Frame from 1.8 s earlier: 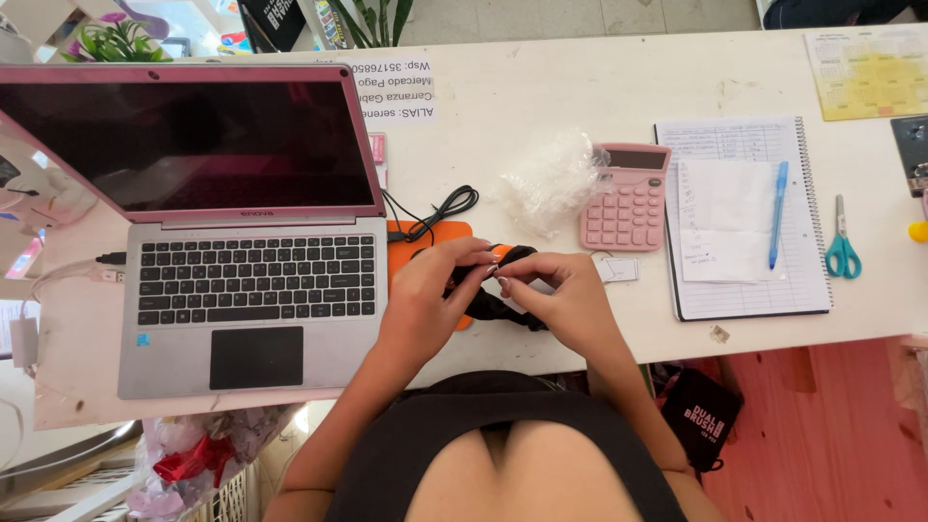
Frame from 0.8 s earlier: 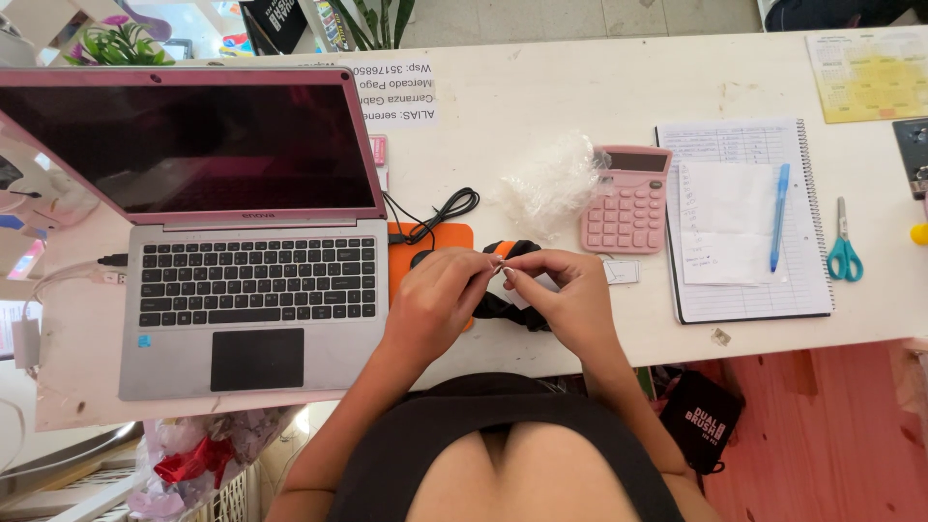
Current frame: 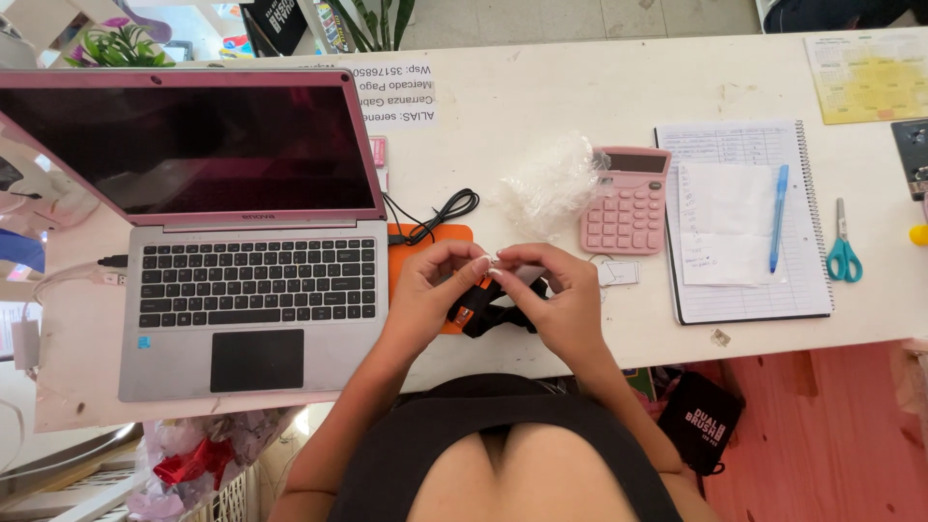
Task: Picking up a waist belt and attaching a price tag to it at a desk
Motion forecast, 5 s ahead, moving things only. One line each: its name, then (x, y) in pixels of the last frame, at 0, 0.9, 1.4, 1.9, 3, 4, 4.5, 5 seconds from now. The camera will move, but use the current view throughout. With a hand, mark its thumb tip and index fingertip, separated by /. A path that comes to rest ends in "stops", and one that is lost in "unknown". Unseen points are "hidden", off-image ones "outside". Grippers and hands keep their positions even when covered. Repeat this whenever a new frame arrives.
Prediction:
white paper price tag: (502, 294) (497, 291) (501, 291) (500, 291) (504, 286) (503, 288) (500, 294) (487, 282)
left hand: (487, 260)/(487, 254) (479, 253)/(478, 255) (490, 269)/(489, 263) (482, 265)/(486, 260) (488, 274)/(463, 247) (492, 268)/(474, 258) (489, 271)/(470, 273) (470, 256)/(448, 256)
right hand: (499, 274)/(499, 255) (502, 265)/(508, 259) (510, 264)/(516, 247) (502, 267)/(507, 249) (504, 265)/(505, 266) (501, 269)/(503, 267) (497, 271)/(496, 268) (480, 294)/(484, 260)

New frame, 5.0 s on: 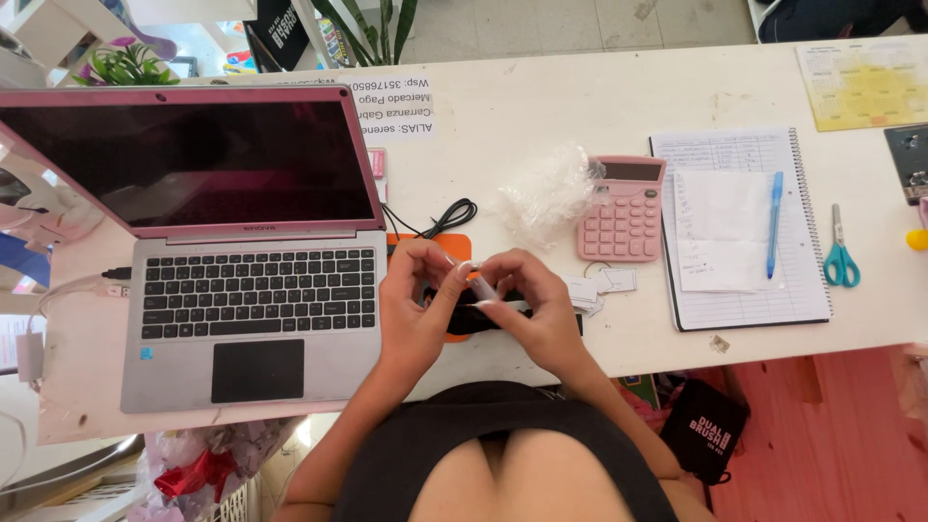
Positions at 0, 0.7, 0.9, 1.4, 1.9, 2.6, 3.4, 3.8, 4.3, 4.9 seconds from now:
black and orange waist belt: (473, 304) (485, 296) (486, 290) (481, 278) (486, 279) (483, 273) (489, 286) (492, 290) (509, 307) (542, 326)
white paper price tag: (484, 290) (525, 268) (532, 276) (489, 310) (503, 295) (509, 298) (493, 305) (503, 311) (510, 329) (570, 344)
left hand: (467, 265)/(446, 266) (498, 312)/(490, 281) (489, 300)/(483, 280) (479, 295)/(484, 254) (475, 317)/(487, 249) (481, 271)/(488, 261) (471, 264)/(487, 266) (471, 264)/(488, 289) (487, 280)/(506, 306) (512, 323)/(510, 334)
right hand: (477, 302)/(481, 269) (523, 258)/(518, 264) (529, 264)/(527, 269) (494, 303)/(497, 284) (493, 296)/(500, 265) (487, 307)/(481, 288) (510, 279)/(505, 274) (523, 265)/(509, 257) (531, 267)/(505, 277) (573, 314)/(574, 317)

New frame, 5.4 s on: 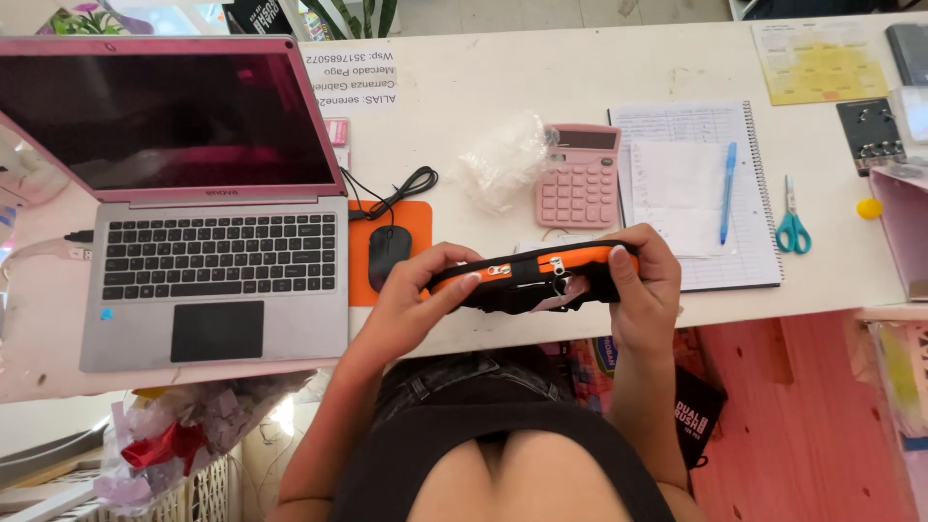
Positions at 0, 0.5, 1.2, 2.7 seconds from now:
black and orange waist belt: (529, 274) (571, 275) (650, 289) (777, 220)
white paper price tag: (558, 299) (646, 306) (702, 299) (822, 258)
left hand: (474, 278)/(482, 260) (471, 282)/(473, 257) (581, 313)/(567, 253) (717, 184)/(731, 174)
right hand: (618, 247)/(600, 250) (712, 242)/(688, 253) (774, 257)/(736, 280) (839, 261)/(844, 236)

